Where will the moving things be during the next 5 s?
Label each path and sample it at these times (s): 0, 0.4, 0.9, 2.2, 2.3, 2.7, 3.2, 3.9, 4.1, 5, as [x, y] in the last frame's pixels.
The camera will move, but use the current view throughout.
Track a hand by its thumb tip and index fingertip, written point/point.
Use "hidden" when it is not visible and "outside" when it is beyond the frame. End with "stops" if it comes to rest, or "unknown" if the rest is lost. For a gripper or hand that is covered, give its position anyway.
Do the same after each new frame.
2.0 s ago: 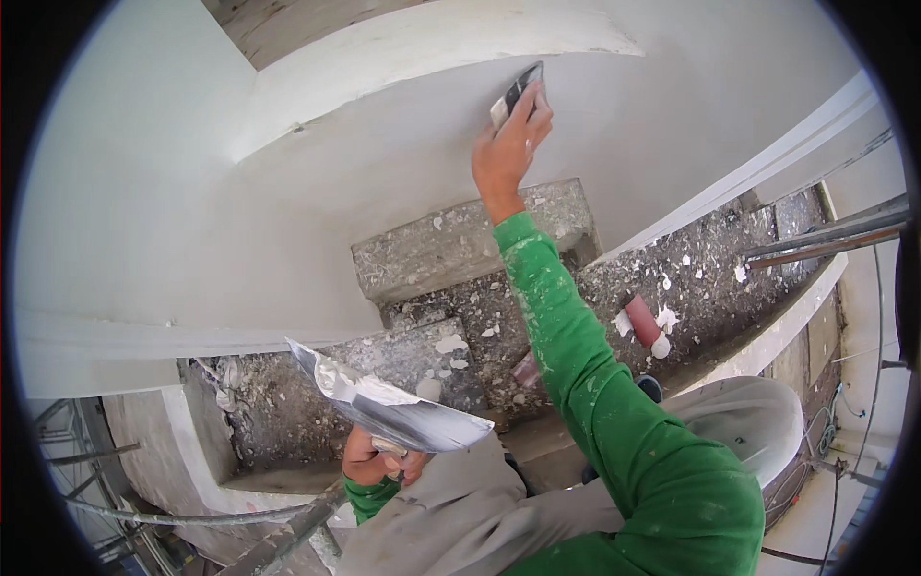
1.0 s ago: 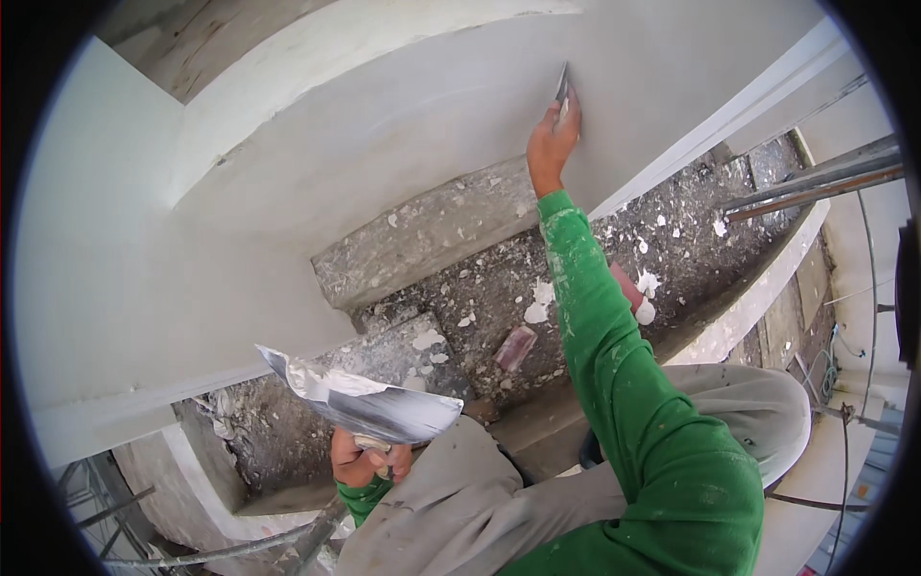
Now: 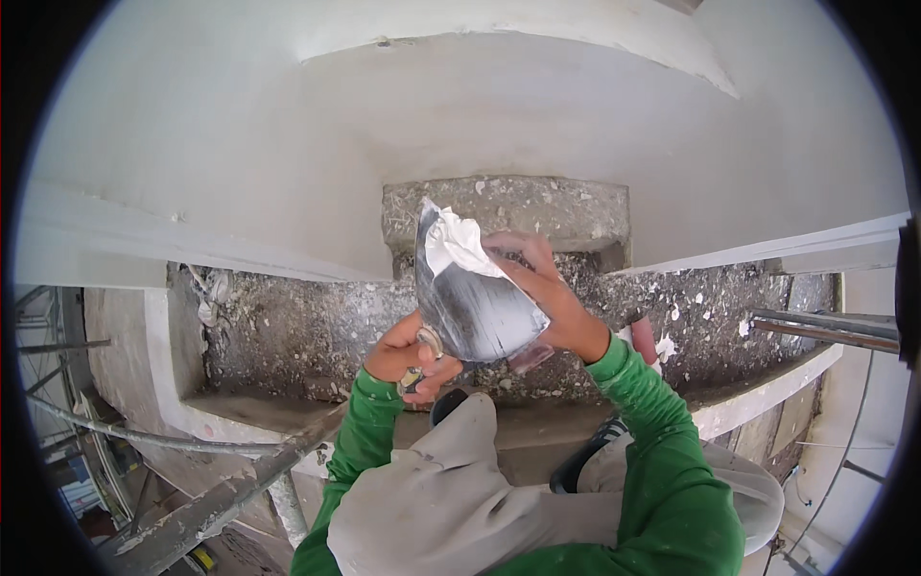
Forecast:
small steel scraper with pale grip: [504, 256] [545, 294] [678, 167] [498, 225] [515, 249] [677, 170] [696, 148] [430, 121] [425, 167] [681, 174]
wide taping knife with handle: [468, 300] [484, 282] [452, 312] [411, 317] [423, 316] [444, 312] [437, 315] [414, 335] [399, 341] [453, 323]
left hand: [433, 349]/[462, 318] [451, 298]/[481, 262] [442, 331]/[447, 302] [393, 356]/[418, 381] [393, 350]/[421, 380] [421, 366]/[441, 320] [426, 372]/[438, 328] [411, 389]/[425, 354] [393, 388]/[411, 348] [435, 374]/[454, 332]
right hand: [521, 301]/[497, 259] [561, 286]/[538, 271] [672, 176]/[677, 169] [479, 258]/[480, 201] [494, 278]/[495, 218] [662, 184]/[665, 173] [687, 157]/[701, 151] [433, 141]/[450, 100] [438, 203]/[431, 151] [673, 181]/[683, 181]

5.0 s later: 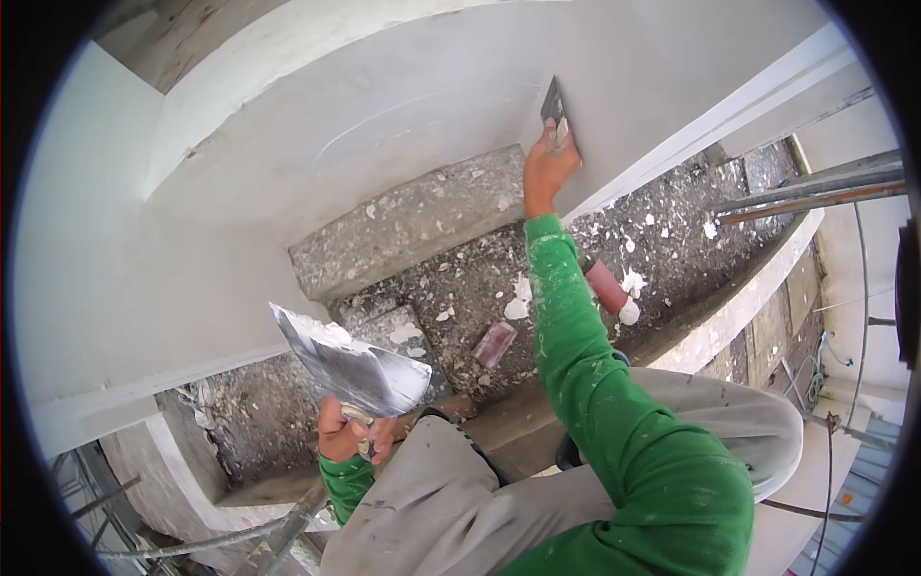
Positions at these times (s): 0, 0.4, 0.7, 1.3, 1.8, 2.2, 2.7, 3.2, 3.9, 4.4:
small steel scraper with pale grip: [555, 111] [547, 100] [525, 91] [288, 220] [383, 302] [560, 93] [535, 69] [283, 216] [557, 45] [258, 178]
wide taping knife with handle: [354, 372] [354, 380] [346, 391] [339, 406] [348, 356] [326, 397] [322, 405] [319, 423] [345, 399] [325, 414]
left hand: [353, 425]/[361, 379] [358, 435]/[366, 386] [352, 446]/[361, 400] [347, 455]/[353, 406] [336, 416]/[353, 377] [342, 436]/[340, 398] [339, 445]/[343, 418] [337, 459]/[336, 421] [359, 442]/[364, 410] [342, 457]/[340, 415]
right hand: [549, 122]/[562, 116] [543, 115]/[554, 104] [503, 112]/[536, 85] [306, 242]/[299, 199] [423, 303]/[370, 287] [554, 107]/[563, 95] [511, 84]/[551, 60] [304, 233]/[289, 194] [538, 59]/[568, 39] [278, 198]/[266, 154]

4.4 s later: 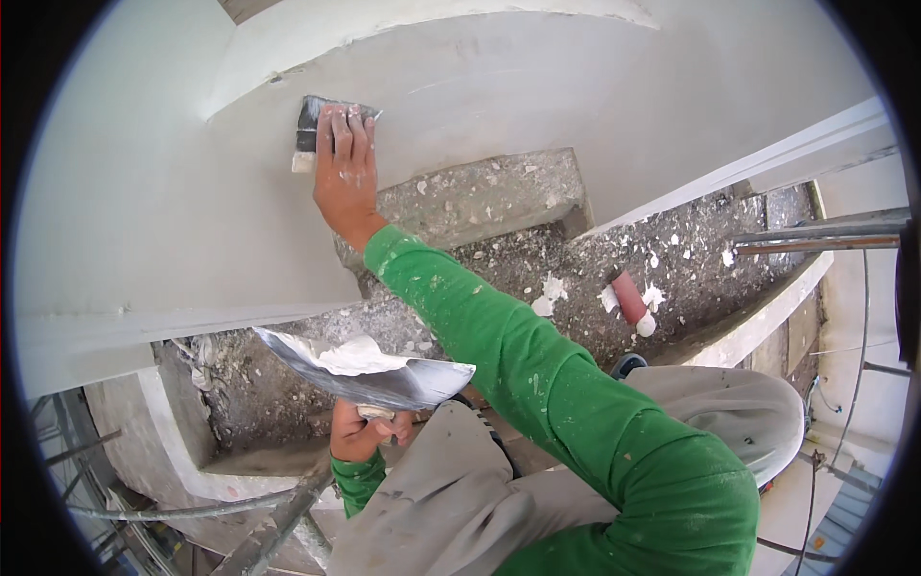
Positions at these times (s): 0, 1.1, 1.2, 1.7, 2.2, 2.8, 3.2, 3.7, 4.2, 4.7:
small steel scraper with pale grip: [325, 130] [644, 54] [639, 52] [330, 133] [630, 91] [480, 65] [386, 159] [607, 100] [442, 102] [555, 130]
wide taping knife with handle: [370, 380] [383, 376] [380, 378] [376, 383] [378, 369] [365, 390] [351, 393] [381, 382] [365, 397] [361, 389]
left hand: [385, 428]/[384, 384] [386, 428]/[396, 385] [383, 431]/[397, 391] [381, 437]/[382, 380] [384, 421]/[382, 370] [376, 439]/[384, 389] [370, 439]/[370, 393] [394, 432]/[389, 375] [377, 446]/[376, 396] [378, 439]/[372, 387]
right hand: [340, 155]/[342, 106] [633, 61]/[653, 50] [617, 57]/[648, 42] [349, 156]/[335, 111] [618, 99]/[620, 89] [458, 101]/[505, 58] [409, 178]/[408, 137] [596, 109]/[615, 96] [428, 136]/[459, 92] [540, 143]/[553, 126]

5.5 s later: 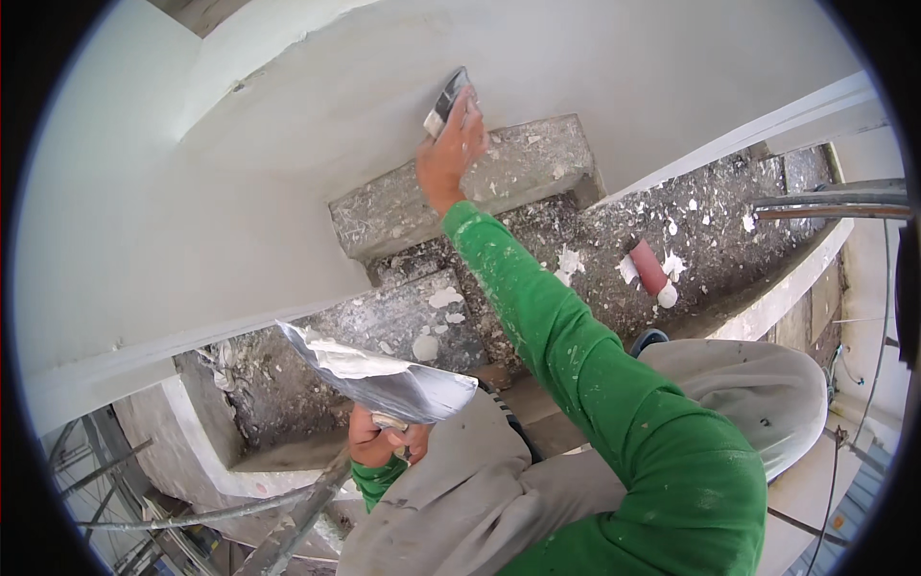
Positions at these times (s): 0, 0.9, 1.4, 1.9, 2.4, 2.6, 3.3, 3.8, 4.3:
small steel scraper with pale grip: [449, 101] [483, 221] [516, 229] [604, 96] [577, 87] [452, 111] [472, 294] [486, 242] [609, 89]
wide taping knife with handle: [384, 383] [398, 270] [433, 287] [428, 344] [404, 371] [390, 377] [436, 300] [515, 323] [457, 343]
left hand: [398, 432]/[400, 378] [406, 324]/[411, 290] [407, 319]/[418, 279] [430, 349]/[423, 326] [416, 388]/[404, 370] [414, 396]/[402, 379] [405, 342]/[432, 335] [488, 373]/[487, 367] [455, 389]/[456, 375]
right hand: [441, 132]/[475, 89] [495, 241]/[470, 212] [537, 215]/[513, 204] [597, 106]/[604, 100] [547, 98]/[585, 84] [431, 132]/[476, 103] [468, 300]/[436, 254] [495, 232]/[478, 241] [606, 104]/[611, 97]

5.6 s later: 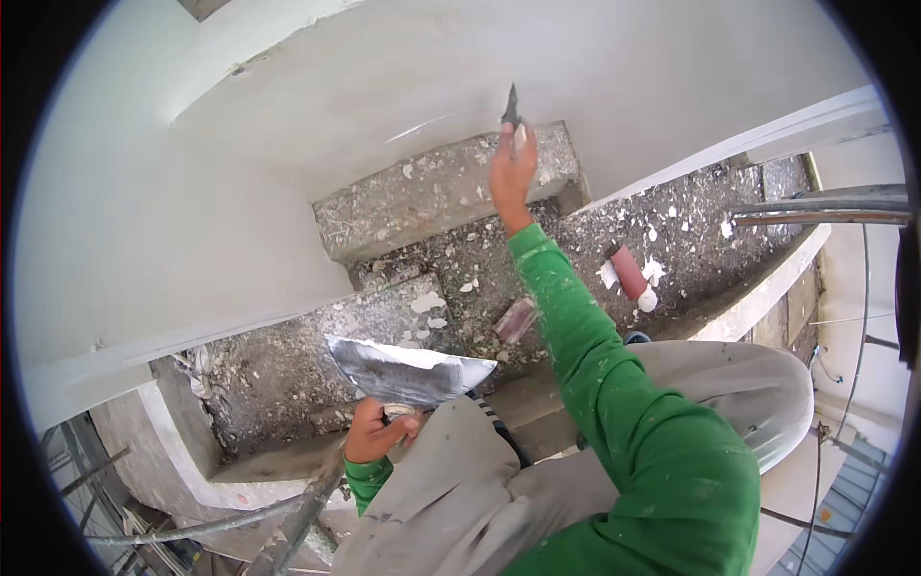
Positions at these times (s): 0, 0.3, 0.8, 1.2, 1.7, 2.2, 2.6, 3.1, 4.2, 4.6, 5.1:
small steel scraper with pale grip: [512, 114] [616, 91] [557, 80] [352, 149] [461, 274] [637, 64] [637, 31] [341, 92] [638, 61] [627, 53] [420, 54]
wide taping knife with handle: [403, 377] [435, 355] [418, 375] [403, 377] [424, 301] [390, 360] [379, 366] [380, 379] [377, 374] [374, 378] [379, 393]
left hand: [416, 420]/[418, 407] [436, 402]/[437, 389] [424, 415]/[427, 401] [411, 418]/[414, 390] [402, 361]/[425, 325] [412, 397]/[416, 364] [396, 407]/[399, 367] [395, 420]/[401, 380] [397, 414]/[398, 379] [396, 416]/[399, 382] [399, 434]/[407, 398]
right hand: [479, 140]/[489, 121] [612, 99]/[620, 96] [533, 96]/[565, 71] [349, 180]/[364, 136] [465, 282]/[426, 257] [630, 76]/[631, 68] [620, 42]/[641, 33] [345, 125]/[354, 67] [630, 77]/[641, 71] [613, 66]/[631, 59] [407, 94]/[443, 41]

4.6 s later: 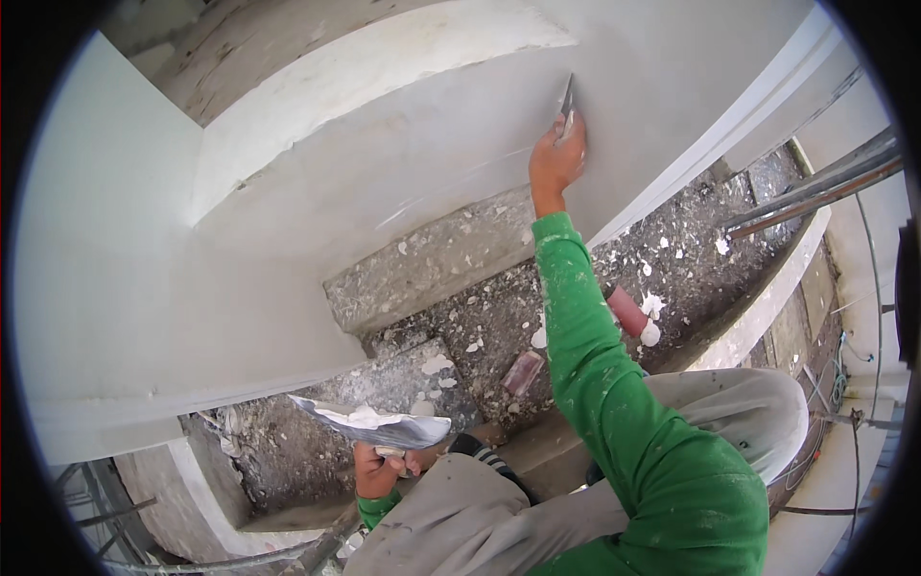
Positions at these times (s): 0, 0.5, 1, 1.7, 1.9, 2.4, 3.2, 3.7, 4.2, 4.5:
small steel scraper with pale grip: [568, 105] [385, 151] [510, 160] [530, 119] [386, 175] [518, 172] [435, 169] [488, 196] [545, 158] [442, 189]
wide taping knife with handle: [376, 429] [380, 442] [368, 447] [388, 446] [385, 448] [375, 443] [386, 447] [374, 446] [389, 440] [386, 447]
left hand: [394, 459]/[399, 433] [398, 475]/[405, 445] [389, 479]/[388, 443] [409, 477]/[412, 446] [404, 479]/[408, 451] [396, 473]/[400, 445] [407, 476]/[408, 444] [399, 476]/[401, 445] [411, 471]/[413, 440] [407, 478]/[409, 444]
right hand: [558, 122]/[574, 109] [382, 187]/[401, 137] [496, 181]/[505, 158] [505, 145]/[538, 117] [389, 206]/[403, 161] [508, 187]/[520, 169] [429, 200]/[450, 159] [479, 213]/[485, 190] [533, 170]/[550, 155] [439, 216]/[453, 177]

